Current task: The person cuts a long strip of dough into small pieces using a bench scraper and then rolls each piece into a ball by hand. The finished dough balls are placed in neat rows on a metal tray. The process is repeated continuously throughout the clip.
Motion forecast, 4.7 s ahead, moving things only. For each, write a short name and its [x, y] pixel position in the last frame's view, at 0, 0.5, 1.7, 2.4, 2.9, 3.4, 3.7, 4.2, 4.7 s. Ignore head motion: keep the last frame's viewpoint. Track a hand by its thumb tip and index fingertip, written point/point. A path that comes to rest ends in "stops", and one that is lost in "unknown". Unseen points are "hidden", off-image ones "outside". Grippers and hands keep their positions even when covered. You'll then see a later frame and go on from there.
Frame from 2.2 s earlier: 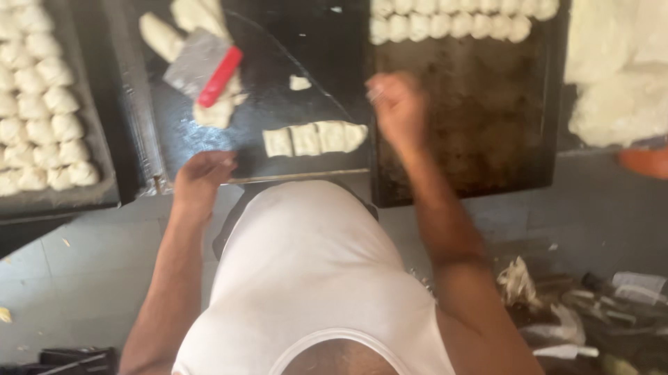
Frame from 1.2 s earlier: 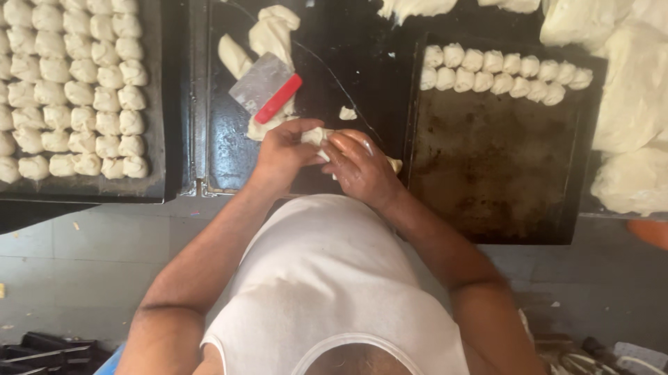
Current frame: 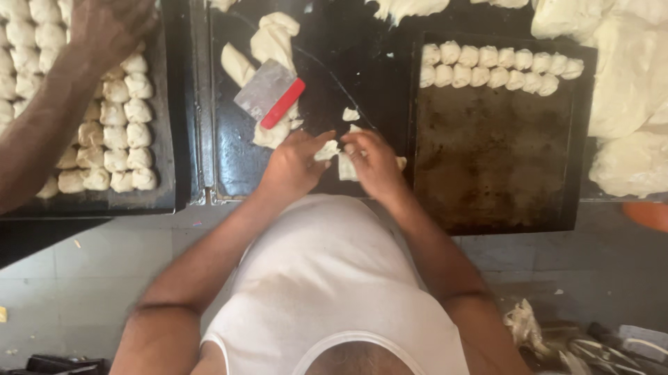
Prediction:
small dough piece: [326, 151] [331, 148] [560, 92] stops
small dough piece: [348, 169] [348, 169] [348, 169] [346, 178] [344, 169] [354, 156] [350, 163] [328, 155] [350, 161]
left hand: [323, 165]/[328, 134] [337, 150]/[338, 134] [309, 169]/[310, 164] [328, 170]/[326, 155] [347, 165]/[341, 156] [370, 163]/[367, 148] [349, 179]/[348, 146] [329, 171]/[327, 144] [352, 162]/[349, 145]
right hand: [349, 143]/[346, 138] [344, 170]/[345, 150] [607, 96]/[606, 94] [348, 182]/[350, 177] [354, 166]/[357, 158] [367, 157]/[360, 142] [346, 162]/[350, 155] [363, 147]/[357, 145] [362, 169]/[362, 154]

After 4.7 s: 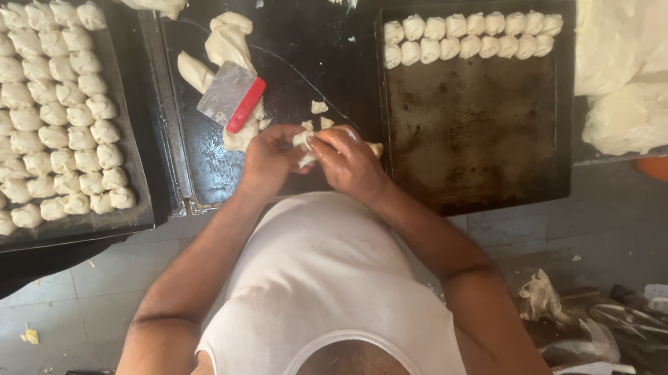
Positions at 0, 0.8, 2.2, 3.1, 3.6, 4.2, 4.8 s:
small dough piece: [305, 147] [411, 100] [391, 85] stops
small dough piece: [347, 155] [347, 155] [313, 168] [322, 159] [286, 156] [311, 159] [344, 140]
left hand: [306, 147]/[304, 131] [248, 153]/[252, 144] [311, 170]/[308, 157] [312, 176]/[307, 143] [290, 167]/[282, 159] [311, 162]/[313, 146] [272, 159]/[280, 147]
right hand: [315, 153]/[310, 137] [410, 111]/[425, 99] [317, 159]/[319, 152] [315, 160]/[318, 151] [357, 171]/[331, 173] [313, 178]/[317, 163] [339, 148]/[351, 126]

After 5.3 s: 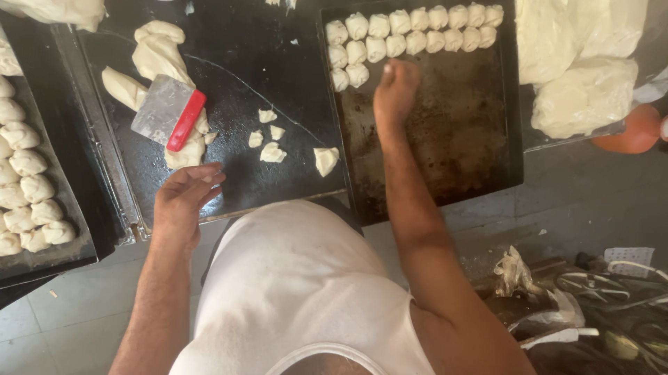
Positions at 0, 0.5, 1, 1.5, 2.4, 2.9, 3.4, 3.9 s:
small dough piece: [326, 159] [314, 165] [203, 174] [204, 179] [204, 184] [212, 178] [218, 172] [213, 173]
left hand: [207, 181]/[211, 174] [220, 172]/[224, 164] [217, 176]/[218, 162] [199, 185]/[199, 164] [216, 186]/[203, 170] [222, 180]/[217, 157] [231, 173]/[224, 156] [222, 176]/[219, 184]
right hand: [386, 65]/[388, 65] [326, 163]/[322, 154] [259, 171]/[258, 160] [271, 151]/[268, 153] [219, 177]/[219, 164] [231, 199]/[225, 178] [243, 168]/[236, 151] [266, 253]/[263, 249]

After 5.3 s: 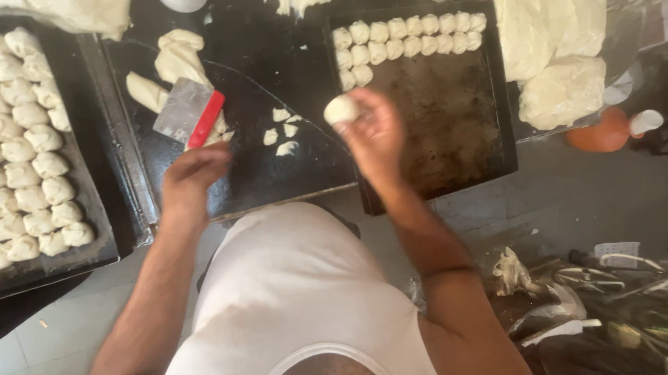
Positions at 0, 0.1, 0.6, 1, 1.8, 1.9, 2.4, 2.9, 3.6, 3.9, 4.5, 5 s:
bench scraper with red handle: [189, 112] [189, 112] [189, 112] [187, 126] [220, 95] [222, 68] stops
small dough piece: [340, 110] [393, 74] [374, 76] stops
torn dough piece: [201, 162] [201, 162] [201, 162] [201, 162] [201, 162] [201, 162] [224, 171] [273, 163] [253, 172] [249, 164] [247, 175] [246, 168]
left hand: [219, 170]/[222, 155] [213, 179]/[215, 166] [211, 181]/[213, 175] [169, 139]/[162, 136] [184, 247]/[182, 241] [184, 253]/[183, 248] [181, 215]/[181, 209] [253, 185]/[238, 141] [245, 173]/[238, 166] [222, 166]/[235, 157] [234, 178]/[230, 164] [243, 171]/[242, 153]
right hand: [336, 120]/[350, 95] [389, 84]/[403, 68] [413, 70]/[412, 69] [350, 134]/[347, 132] [210, 103]/[203, 74] [189, 131]/[174, 115] [235, 163]/[233, 160] [273, 156]/[276, 145] [259, 160]/[251, 154] [250, 199]/[245, 192] [239, 175]/[237, 160] [251, 183]/[248, 173]

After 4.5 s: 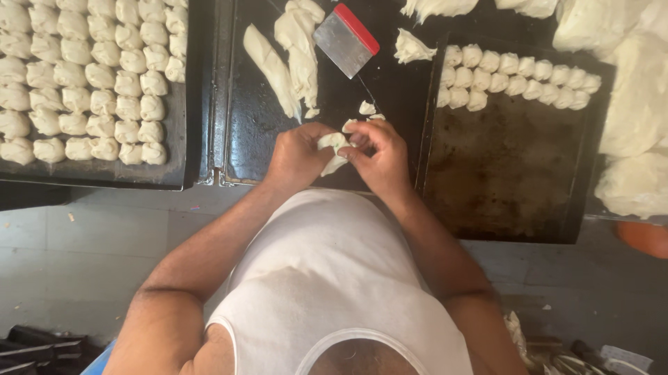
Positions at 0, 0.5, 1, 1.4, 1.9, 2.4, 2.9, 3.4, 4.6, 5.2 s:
torn dough piece: [334, 151] [335, 145] [338, 140] [328, 149] [337, 146] [347, 143] [380, 148] [487, 113] stops
torn dough piece: [412, 48] [412, 48] [412, 48] [412, 48] [412, 48] [412, 48] [412, 48] [412, 48] [303, 129] [330, 142]
left hand: [331, 150]/[332, 136] [342, 146]/[347, 130] [333, 154]/[327, 121] [310, 149]/[317, 139] [349, 162]/[352, 114] [342, 146]/[348, 131] [337, 150]/[352, 140] [300, 158]/[303, 152] [303, 140]/[292, 127] [328, 158]/[325, 139]
right hand: [342, 149]/[347, 135] [350, 160]/[353, 150] [336, 144]/[340, 130] [350, 190]/[355, 188] [384, 141]/[382, 136] [344, 173]/[349, 154] [393, 155]/[404, 139] [533, 116]/[536, 117] [342, 115]/[340, 100] [338, 145]/[342, 120]

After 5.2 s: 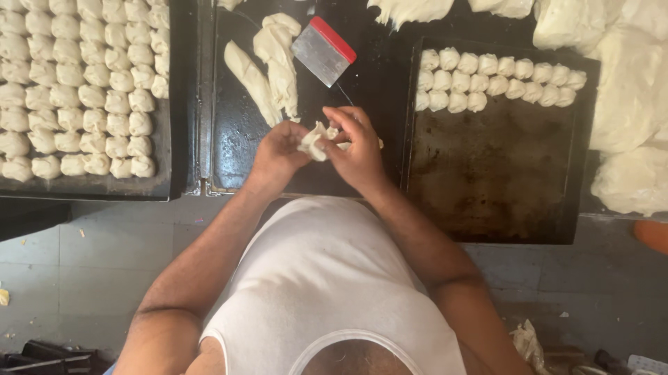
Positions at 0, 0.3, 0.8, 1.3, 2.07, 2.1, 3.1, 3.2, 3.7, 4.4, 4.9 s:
torn dough piece: [316, 141] [313, 146] [312, 139] [329, 141] [318, 143] [320, 141] [430, 119] [489, 108] [496, 107] stops
small clump of dough scraps: [378, 140] [378, 140] [378, 140] [378, 140] [378, 140] [378, 140] [378, 140] [378, 140] [378, 140] [361, 136] [337, 151]
left hand: [311, 154]/[307, 137] [311, 138]/[297, 134] [312, 136]/[310, 126] [330, 151]/[324, 139] [308, 154]/[307, 115] [311, 154]/[307, 118] [297, 129]/[304, 121] [291, 130]/[295, 124] [295, 137]/[297, 132] [288, 150]/[290, 147] [328, 148]/[339, 152]
right hand: [319, 141]/[321, 115] [316, 144]/[319, 132] [323, 133]/[316, 118] [324, 142]/[331, 137] [321, 134]/[327, 130] [321, 136]/[327, 129] [430, 125]/[449, 109] [491, 113]/[511, 104] [534, 116]/[533, 120] [365, 145]/[365, 132] [349, 161]/[351, 156]

